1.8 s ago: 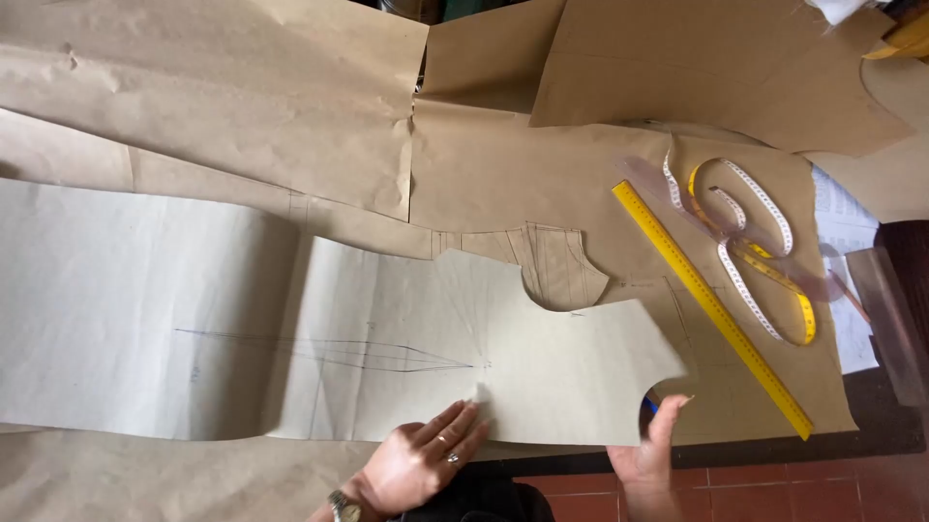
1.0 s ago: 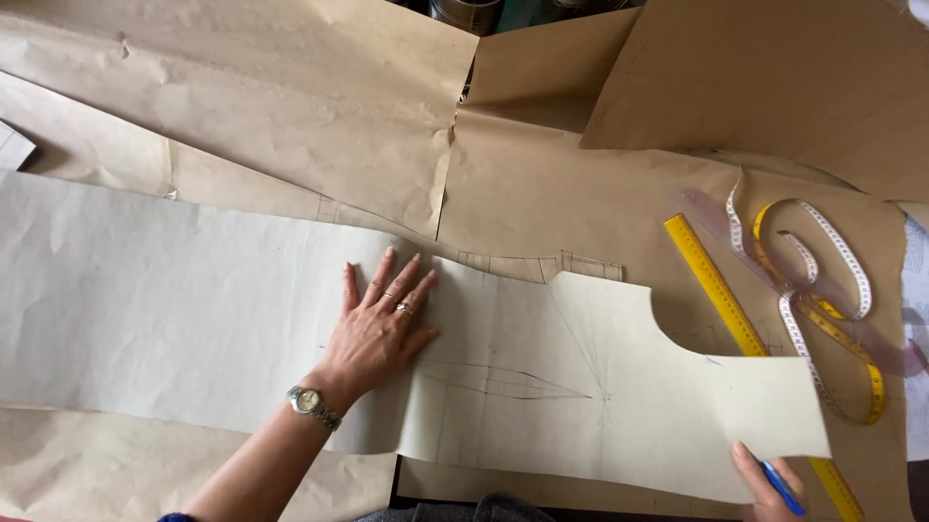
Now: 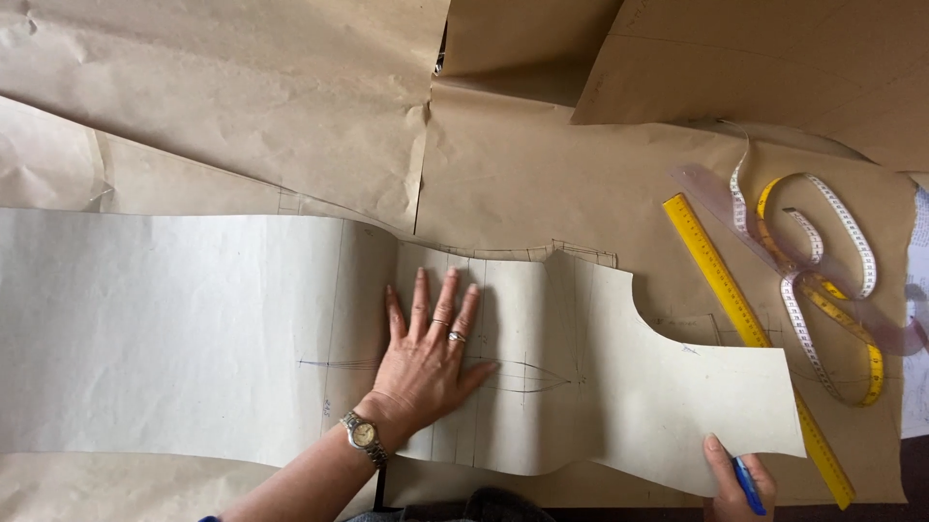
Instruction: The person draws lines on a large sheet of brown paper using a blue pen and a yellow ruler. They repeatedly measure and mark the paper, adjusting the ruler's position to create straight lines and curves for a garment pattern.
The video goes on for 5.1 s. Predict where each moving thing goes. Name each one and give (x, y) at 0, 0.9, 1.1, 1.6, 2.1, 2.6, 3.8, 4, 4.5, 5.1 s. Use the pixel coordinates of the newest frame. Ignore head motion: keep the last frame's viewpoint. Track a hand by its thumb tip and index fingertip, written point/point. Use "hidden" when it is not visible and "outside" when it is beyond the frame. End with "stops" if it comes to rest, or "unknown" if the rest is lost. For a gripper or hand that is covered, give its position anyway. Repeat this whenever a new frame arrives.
white paper garment pattern: (348, 341) (322, 321) (319, 315) (320, 319) (313, 322) (308, 317) (295, 320) (293, 313) (308, 321) (298, 323)
blue pen: (748, 484) (542, 244) (525, 232) (516, 232) (513, 227) (512, 221) (517, 230) (519, 229) (519, 230) (517, 240)
left hand: (499, 366)/(475, 286) (473, 355)/(471, 296) (474, 355)/(474, 297) (482, 346)/(476, 287) (443, 337)/(420, 269) (443, 338)/(421, 268) (432, 341)/(418, 271) (425, 340)/(418, 266) (220, 252)/(174, 190) (218, 230)/(189, 208)
right hand: (710, 441)/(710, 458) (505, 282)/(507, 257) (497, 275)/(496, 253) (487, 264)/(499, 261) (495, 254)/(499, 255) (493, 250)/(497, 253) (495, 258)/(499, 261) (496, 256)/(501, 258) (499, 258)/(501, 260) (497, 259)/(487, 261)

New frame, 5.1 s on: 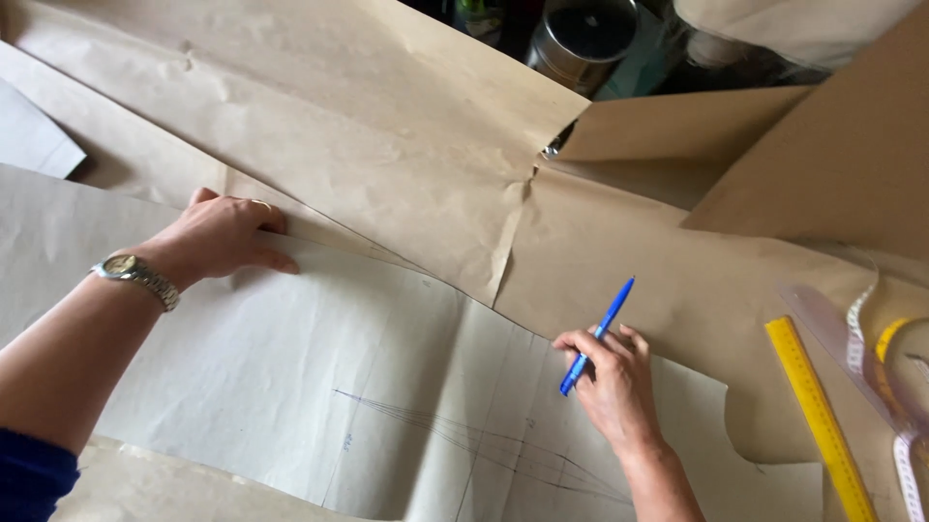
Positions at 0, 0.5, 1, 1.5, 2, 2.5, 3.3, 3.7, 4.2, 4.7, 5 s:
white paper garment pattern: (356, 380) (352, 372) (343, 368) (342, 373) (352, 374) (384, 380) (358, 376) stops
left hand: (300, 270)/(277, 242) (298, 253)/(277, 240) (302, 251)/(273, 233) (295, 255)/(276, 235) (294, 260)/(306, 208) (394, 342)/(346, 258) (485, 404)/(453, 326) (480, 418)/(483, 334) stops

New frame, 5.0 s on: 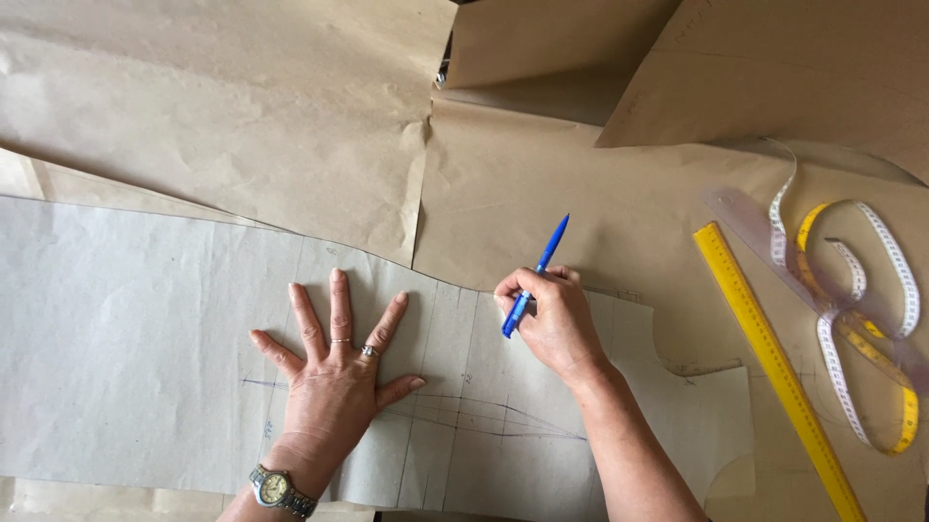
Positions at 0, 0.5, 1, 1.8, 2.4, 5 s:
white paper garment pattern: (276, 370) (259, 378) (270, 359) (289, 377) (322, 378) hidden
blue pen: (536, 276) (536, 281) (518, 337) (668, 366) outside (788, 462)
left hand: (421, 385)/(403, 299) (424, 388)/(389, 296) (430, 386)/(379, 287) (428, 386)/(384, 293) (310, 492)/(296, 407) unknown
right hand: (518, 303)/(508, 311) (493, 303)/(499, 301) (494, 337)/(470, 349) (612, 365)/(610, 355) outside (767, 432)/(756, 433)

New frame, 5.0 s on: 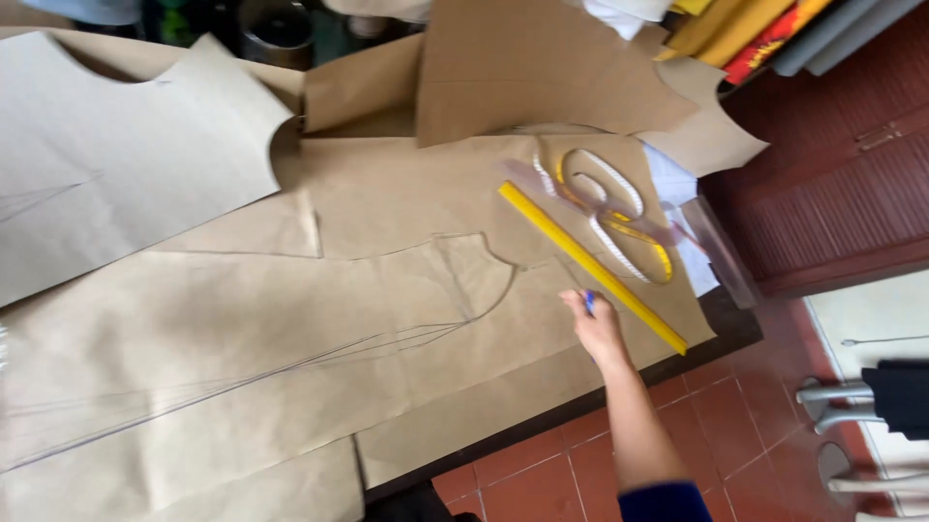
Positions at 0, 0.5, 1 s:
blue pen: (589, 303) (583, 269) (599, 283)
right hand: (571, 290)/(570, 297) (560, 280)/(572, 271) (576, 290)/(582, 286)

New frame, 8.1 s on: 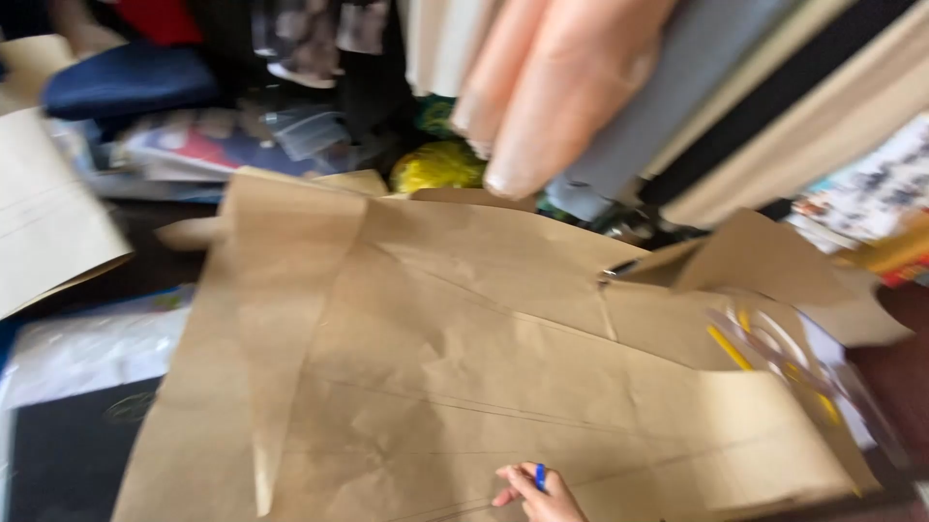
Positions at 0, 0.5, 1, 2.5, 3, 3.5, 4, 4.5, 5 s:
blue pen: (540, 479) (562, 517) outside (847, 516) (806, 499) (763, 483) (736, 496) (701, 462) (686, 455)
brown paper garment pattern: hidden hidden (446, 383) (562, 415) (568, 419) (514, 425) (518, 419) (483, 426) (506, 420)
right hand: (508, 471)/(496, 477) (532, 477)/(519, 488) (632, 485)/(612, 491) (861, 476)/(853, 490) (676, 505)/(681, 515) (742, 471)/(730, 467) (708, 461)/(701, 464) (688, 450)/(678, 464) (662, 456)/(661, 468)

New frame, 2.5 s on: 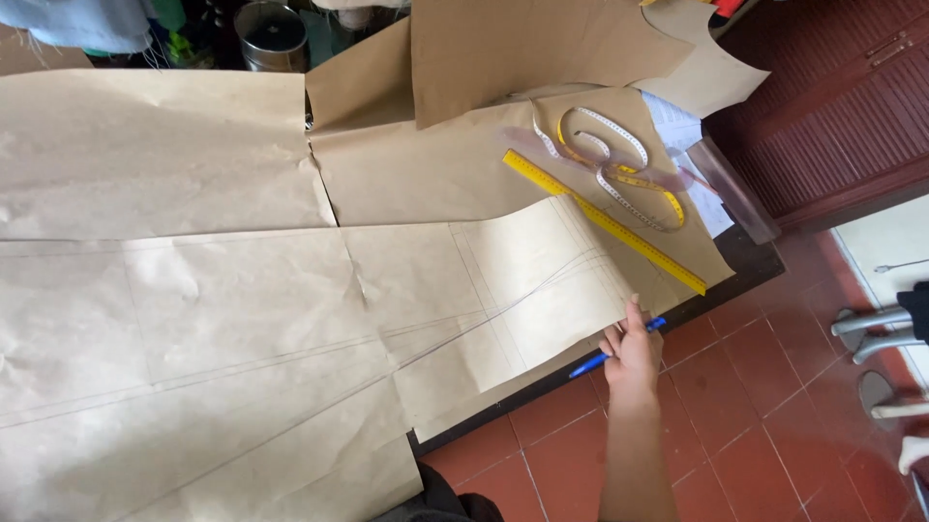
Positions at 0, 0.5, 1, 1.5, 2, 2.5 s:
blue pen: (617, 348) (560, 351) (497, 354) (498, 366) (461, 338) (441, 337)
brown paper garment pattern: (218, 362) (214, 369) (157, 397) (107, 406) (128, 409) (103, 409)
right hand: (633, 295)/(625, 315) (412, 408)/(418, 418) (465, 351)/(466, 345) (463, 337)/(464, 339) (438, 332)/(442, 347) (407, 350)/(422, 359)

